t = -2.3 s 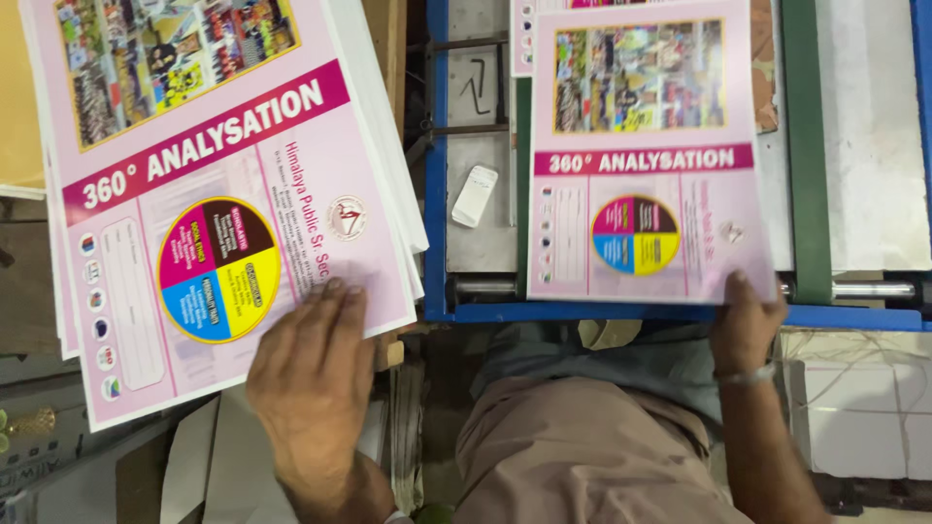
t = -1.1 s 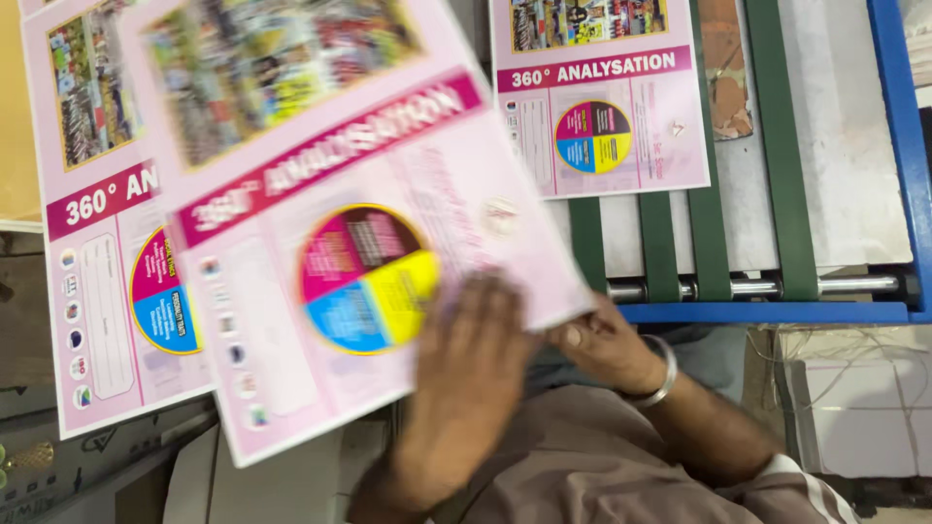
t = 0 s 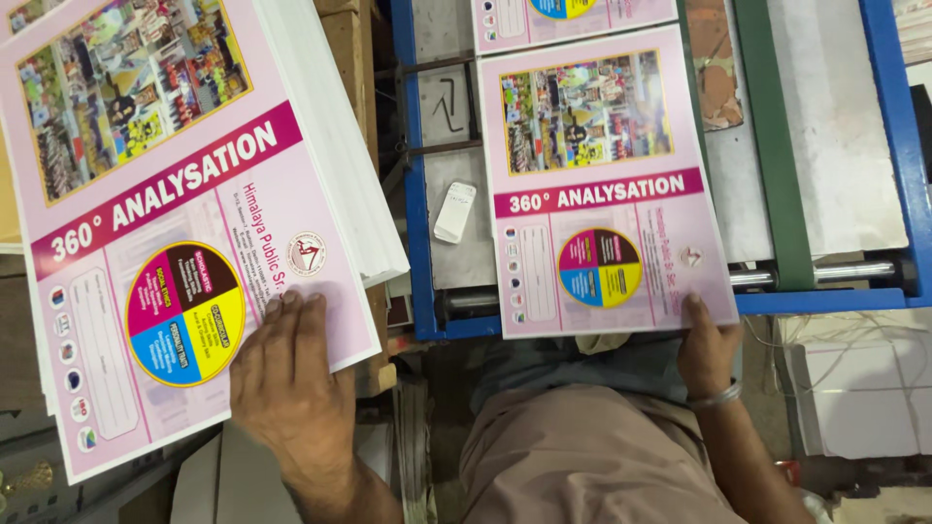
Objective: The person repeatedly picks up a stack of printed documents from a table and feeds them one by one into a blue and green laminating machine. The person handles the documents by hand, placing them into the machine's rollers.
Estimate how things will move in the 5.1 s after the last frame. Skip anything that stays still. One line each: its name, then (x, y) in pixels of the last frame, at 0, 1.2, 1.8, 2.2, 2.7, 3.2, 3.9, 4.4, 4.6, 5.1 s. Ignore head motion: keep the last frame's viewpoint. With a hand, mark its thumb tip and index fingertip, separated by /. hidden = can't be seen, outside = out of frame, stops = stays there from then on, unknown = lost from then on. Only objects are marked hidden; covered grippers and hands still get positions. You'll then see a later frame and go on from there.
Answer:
pink printed sheet: (599, 191) (649, 57) (649, 57) (649, 57) hidden hidden hidden hidden hidden hidden
pink printed sheet: (172, 196) (505, 140) (606, 202) (600, 155) (588, 97) (588, 97) (588, 97) hidden hidden hidden
pink printed sheet: hidden (152, 173) (174, 169) (180, 182) (199, 186) (527, 124) (603, 206) (596, 133) (602, 96) (602, 96)
pink printed sheet: hidden hidden hidden hidden (69, 339) (69, 339) (189, 177) (192, 176) (175, 179) (412, 157)
left hand: (329, 320)/(313, 295) (380, 304)/(323, 254) (348, 308)/(334, 282) (357, 325)/(341, 290) (337, 345)/(313, 301) (406, 326)/(365, 281) (331, 336)/(331, 295) (347, 342)/(334, 291) (272, 344)/(262, 293) (497, 374)/(473, 323)
right hand: (693, 298)/(699, 282) (662, 227)/(665, 201) (713, 312)/(723, 289) (699, 256)/(700, 246) (615, 277)/(597, 253) (660, 224)/(667, 196) (696, 315)/(703, 297) (688, 246)/(677, 245) (659, 264)/(649, 249) (607, 254)/(595, 228)

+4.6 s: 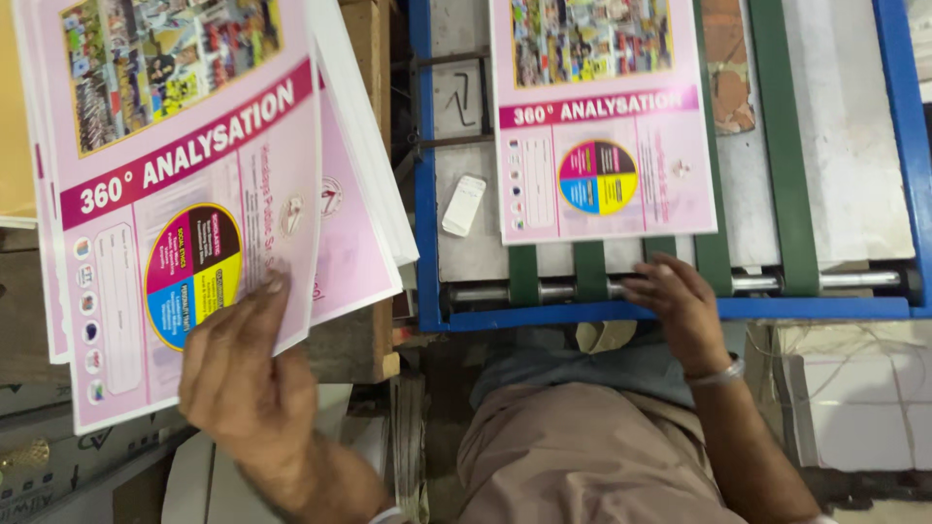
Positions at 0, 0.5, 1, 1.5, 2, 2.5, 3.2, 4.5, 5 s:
pink printed sheet: (189, 167) (422, 154) (630, 169) (606, 174) (599, 110) (599, 110) (599, 110) hidden hidden
pink printed sheet: (349, 233) (349, 233) (199, 159) (203, 164) (185, 168) (417, 151) (621, 199) (584, 17) (584, 17)
pink printed sheet: hidden hidden hidden hidden (344, 232) (344, 232) (205, 154) (411, 145) (628, 191)
pink printed sheet: hidden hidden hidden hidden hidden hidden hidden (147, 192) (199, 153)
left hand: (279, 335)/(270, 283) (501, 371)/(478, 319) (374, 304)/(347, 271) (357, 322)/(347, 281) (252, 347)/(245, 288) (503, 370)/(469, 309) (384, 312)/(352, 279) (532, 377)/(510, 318) (356, 303)/(342, 263)
right hand: (663, 269)/(653, 254) (612, 257)/(600, 231) (731, 275)/(738, 258) (703, 283)/(706, 268) (667, 265)/(656, 253) (594, 253)/(593, 216) (704, 317)/(716, 293) (603, 266)/(591, 235) (731, 302)/(737, 289)

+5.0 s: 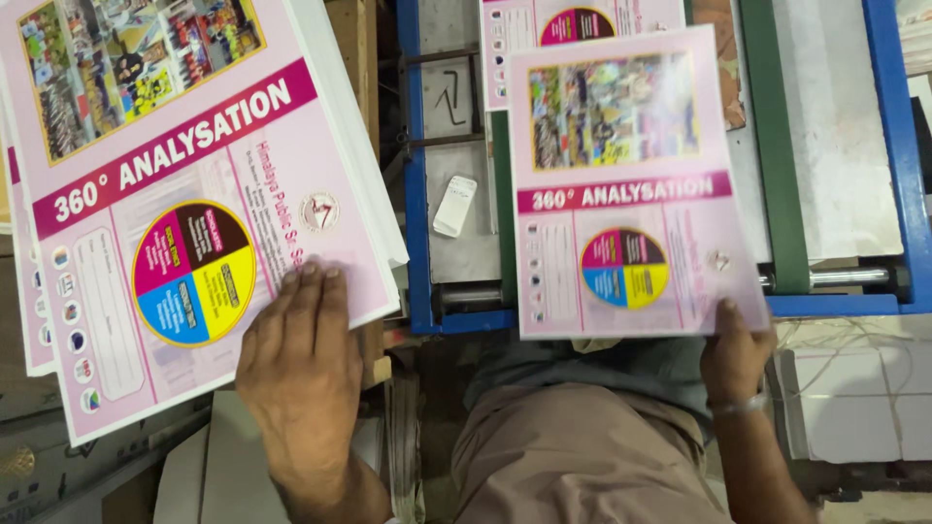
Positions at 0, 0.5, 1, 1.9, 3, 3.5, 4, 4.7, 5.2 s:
pink printed sheet: (623, 191) (604, 183) (602, 106) (662, 40) hidden hidden hidden hidden hidden
pink printed sheet: (181, 163) (195, 169) (190, 170) (528, 122) (599, 102) (624, 52) (624, 52) (624, 52) hidden
pink printed sheet: hidden hidden hidden (187, 164) (190, 165) (379, 148) (625, 129) (603, 148) (586, 81)
pink printed sheet: hidden hidden hidden hidden hidden (121, 203) (175, 150) (197, 168) (224, 167)
left hand: (348, 313)/(333, 272) (342, 333)/(340, 284) (348, 347)/(332, 288) (400, 326)/(371, 273) (335, 337)/(322, 285) (549, 370)/(541, 300) (361, 293)/(338, 250) (368, 330)/(350, 285) (384, 332)/(374, 281)
right hand: (727, 301)/(733, 288) (702, 294)/(704, 282) (693, 231)/(682, 231) (674, 217)/(679, 192) (664, 236)/(655, 233) (574, 306)/(547, 259) (720, 236)/(727, 219) (696, 251)/(700, 244) (599, 279)/(575, 253)

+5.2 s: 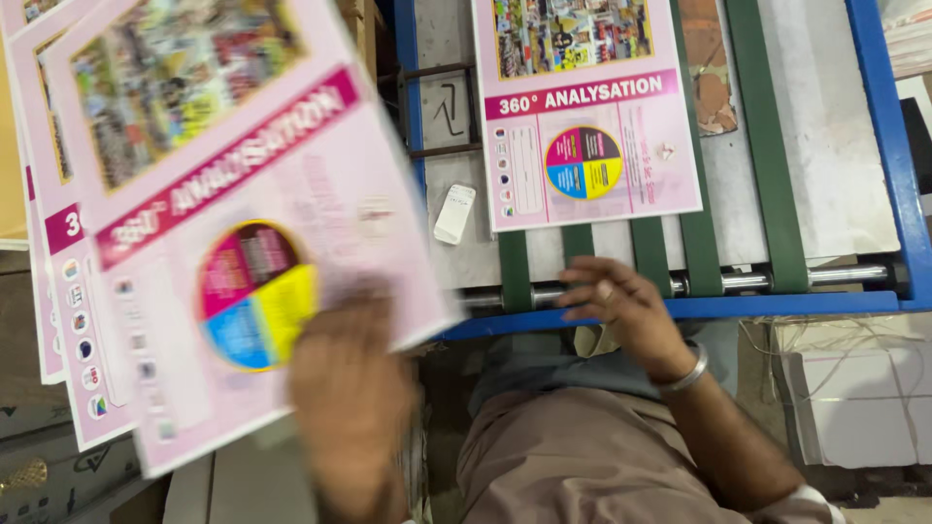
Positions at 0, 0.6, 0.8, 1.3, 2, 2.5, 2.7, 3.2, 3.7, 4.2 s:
pink printed sheet: (240, 182) (586, 127) (631, 164) (600, 194) (591, 101) (591, 101) (591, 101) (591, 101) hidden hidden
pink printed sheet: (76, 277) (196, 171) (205, 169) (207, 181) (234, 175) (532, 129) (624, 140) (602, 209) (598, 134) (580, 13)
pink printed sheet: hidden hidden hidden hidden (82, 277) (82, 277) (185, 170) (204, 172) (201, 177) (359, 160)
left hand: (390, 340)/(381, 290) (383, 313)/(356, 267) (364, 309)/(352, 273) (361, 338)/(350, 298) (358, 336)/(357, 288) (409, 337)/(381, 286) (368, 315)/(347, 272) (355, 338)/(350, 292) (331, 349)/(318, 298) (538, 353)/(529, 292)
right hand: (600, 288)/(576, 263) (695, 230)/(700, 213) (724, 269)/(728, 254) (697, 301)/(698, 293) (620, 285)/(599, 263) (670, 228)/(674, 206) (713, 241)/(725, 219) (693, 321)/(701, 302) (671, 254)/(661, 250) (559, 310)/(527, 269)

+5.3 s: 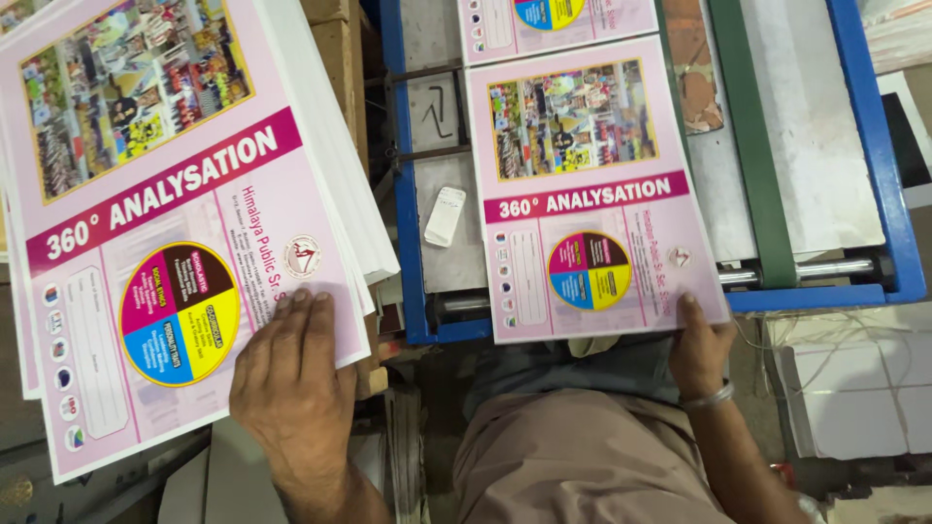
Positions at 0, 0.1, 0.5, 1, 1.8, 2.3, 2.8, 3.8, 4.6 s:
pink printed sheet: (587, 195) (589, 177) (575, 106) (575, 106) (575, 106) (575, 106) hidden hidden hidden
pink printed sheet: (169, 201) (171, 200) (130, 209) (358, 162) (587, 217) (582, 149) (571, 96) (571, 96) hidden
pink printed sheet: hidden hidden (283, 256) (283, 256) (160, 195) (160, 200) (320, 177) (595, 219) (567, 110)
pink printed sheet: hidden hidden hidden hidden hidden hidden (72, 243) (175, 194) (171, 202)
left hand: (352, 325)/(321, 294) (351, 330)/(326, 295) (227, 353)/(214, 306) (530, 379)/(498, 318) (343, 333)/(317, 289) (309, 359)/(290, 303) (486, 350)/(477, 290) (369, 329)/(328, 293) (337, 355)/(320, 302)
right hand: (687, 298)/(688, 284) (686, 276)/(686, 266) (650, 263)/(642, 253) (561, 279)/(538, 250) (698, 322)/(699, 305) (673, 252)/(667, 240) (558, 327)/(521, 283) (687, 324)/(693, 305) (606, 276)/(588, 260)

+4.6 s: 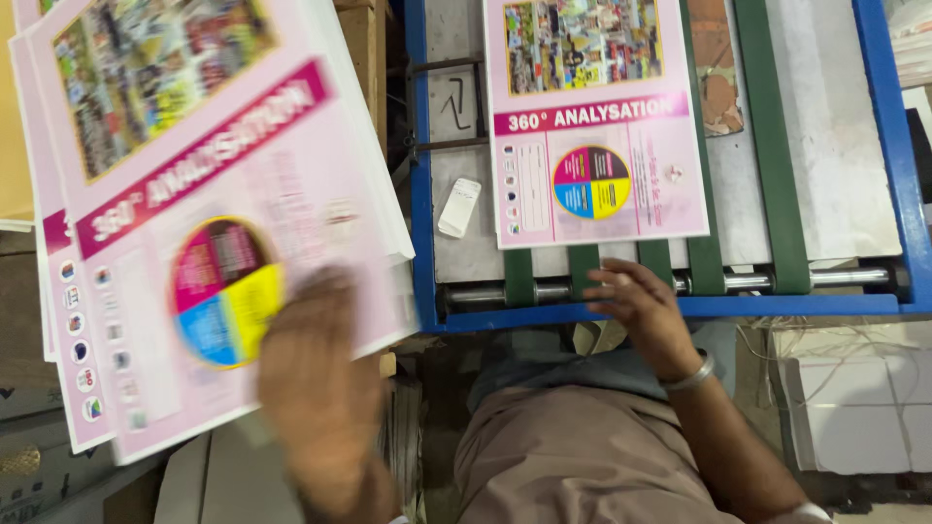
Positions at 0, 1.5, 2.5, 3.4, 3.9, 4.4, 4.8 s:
pink printed sheet: (216, 178) (609, 181) (615, 11) (615, 11) (615, 11) hidden hidden
pink printed sheet: (66, 284) (211, 176) (332, 160) (608, 198) (607, 131) (588, 68) (588, 68)
pink printed sheet: hidden hidden (109, 210) (214, 169) (221, 182) (360, 168) (564, 122)
pink printed sheet: hidden hidden hidden hidden hidden (115, 208) (177, 172)
left hand: (358, 339)/(345, 286) (368, 309)/(346, 272) (536, 323)/(514, 266) (366, 323)/(353, 278) (336, 347)/(334, 282) (529, 325)/(522, 269) (357, 306)/(336, 269)
right hand: (622, 279)/(604, 263) (715, 288)/(717, 274) (570, 308)/(535, 270) (703, 303)/(706, 289) (686, 237)/(680, 235) (559, 302)/(533, 262) (687, 216)/(696, 193)

